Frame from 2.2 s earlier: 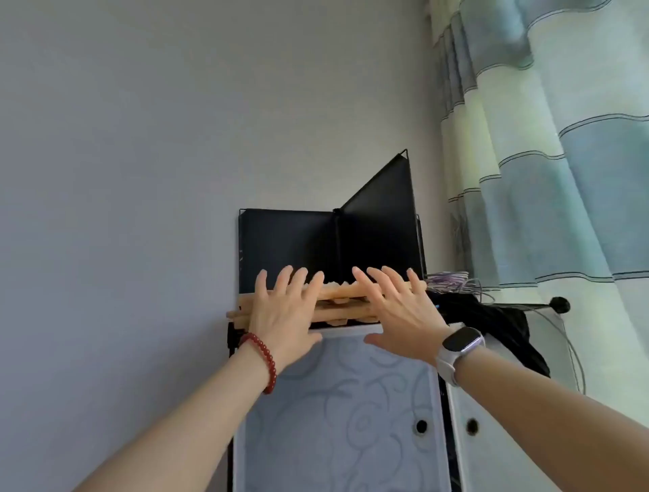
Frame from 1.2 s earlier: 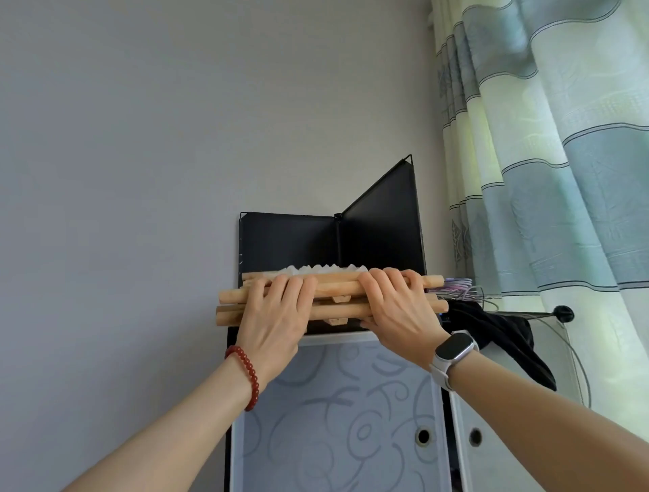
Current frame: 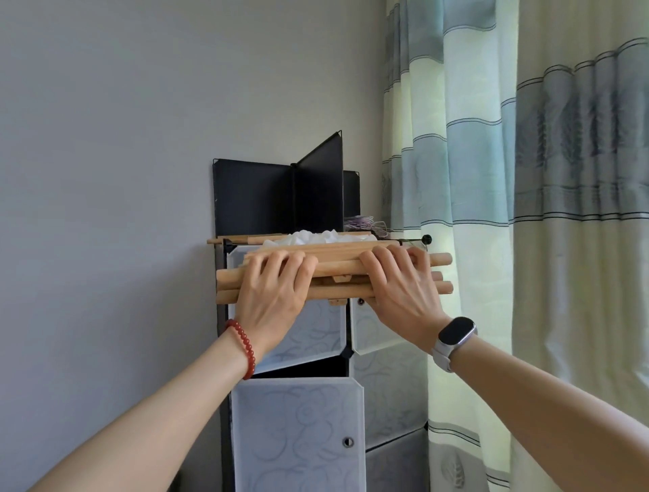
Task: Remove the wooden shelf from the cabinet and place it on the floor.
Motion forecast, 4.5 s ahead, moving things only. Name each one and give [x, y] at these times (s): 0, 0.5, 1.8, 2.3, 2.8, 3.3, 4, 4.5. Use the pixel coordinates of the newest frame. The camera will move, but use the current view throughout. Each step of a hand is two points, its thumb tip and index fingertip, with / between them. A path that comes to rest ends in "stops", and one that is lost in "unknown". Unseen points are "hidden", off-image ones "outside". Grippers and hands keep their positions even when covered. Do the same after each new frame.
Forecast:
slatted wooden shelf panel: [335, 264] [398, 338] hidden hidden hidden hidden hidden hidden
stack of slatted wooden shelf panels: [337, 291] [404, 389] hidden hidden hidden hidden hidden hidden
bundle of short wooden sticks: [330, 251] [393, 311] hidden hidden hidden hidden hidden hidden
pile of white plastic connectors: [319, 238] [382, 280] hidden outside outside outside outside outside
left hand: [291, 270]/[304, 255] [339, 358]/[356, 328] unknown
right hand: [377, 287]/[372, 256] [475, 383]/[464, 331] unknown

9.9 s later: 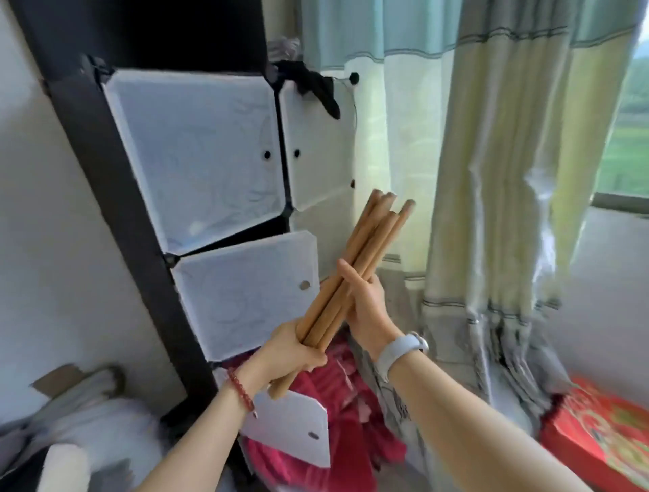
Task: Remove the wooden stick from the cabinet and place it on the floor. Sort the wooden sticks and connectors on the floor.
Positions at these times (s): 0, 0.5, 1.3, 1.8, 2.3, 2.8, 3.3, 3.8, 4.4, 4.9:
bundle of long wooden sticks: [345, 286] outside outside outside outside outside outside outside outside outside
left hand: [321, 365]/[319, 352] outside outside outside outside outside outside outside outside outside
right hand: [331, 264]/[337, 271] outside outside outside outside outside outside outside outside outside

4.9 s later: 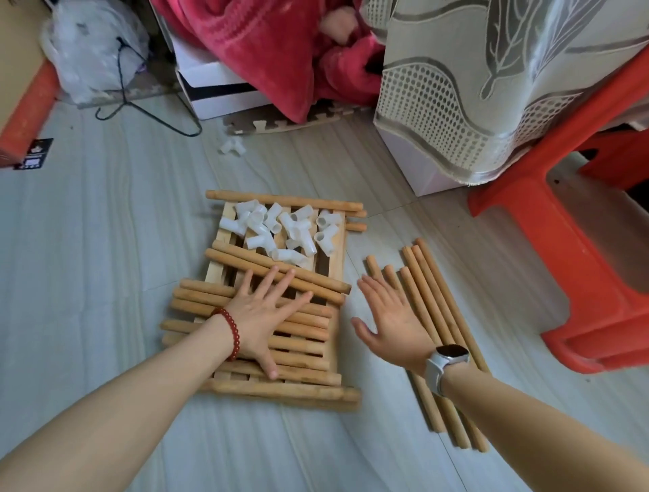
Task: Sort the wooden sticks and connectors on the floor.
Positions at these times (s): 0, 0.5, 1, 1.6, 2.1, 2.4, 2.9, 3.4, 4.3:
bundle of short wooden sticks: [259, 314] [253, 315] [240, 318] [138, 320] [40, 386] [32, 386] [47, 385] [21, 393] [35, 367]
left hand: [281, 373]/[311, 288] [252, 375]/[271, 324] [243, 336]/[203, 307] [148, 308]/[156, 307] [43, 387]/[7, 384] [54, 392]/outside [47, 372]/[23, 349] [54, 356]/[23, 337] [280, 265]/[283, 222]
right hand: [351, 313]/[357, 274] [301, 320]/[308, 305] [272, 333]/[282, 323] [183, 379]/[178, 337] [58, 428]/[63, 380] [102, 398]/[105, 351] [86, 387]/[100, 341] [108, 337]/[93, 326] [275, 272]/[280, 222]

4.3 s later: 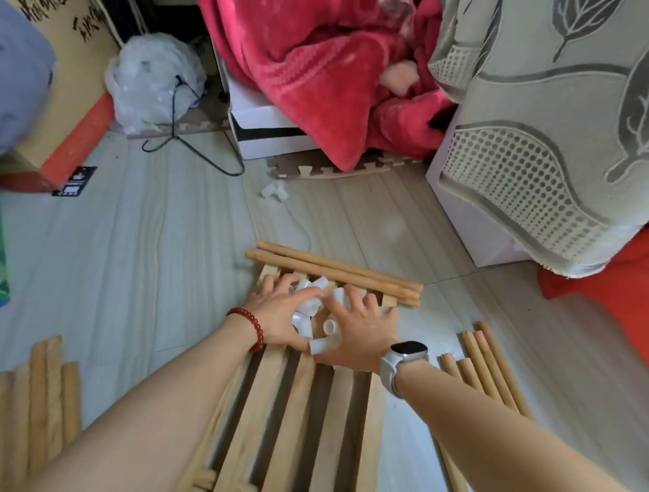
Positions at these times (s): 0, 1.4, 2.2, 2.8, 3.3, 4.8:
pile of white plastic connectors: [319, 309] [265, 344] [208, 326] [188, 351] [166, 365] [166, 365]
left hand: [317, 343]/[325, 288] [199, 345]/[204, 320] [209, 326]/[202, 311] [147, 381]/[151, 360] [180, 416]/[169, 382] [314, 485]/[305, 408]
right hand: [311, 351]/[322, 288] [345, 368]/[322, 318] [362, 338]/[350, 311] [203, 362]/[192, 347] [298, 387]/[304, 345] [407, 407]/[416, 382]

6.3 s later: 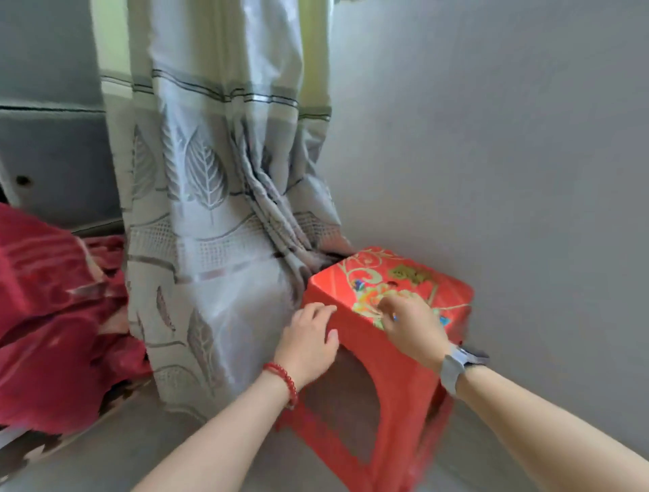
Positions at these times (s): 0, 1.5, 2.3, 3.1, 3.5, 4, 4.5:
left hand: [334, 324]/[334, 298] outside outside outside outside outside outside
right hand: [383, 311]/[376, 307] outside outside outside outside outside outside

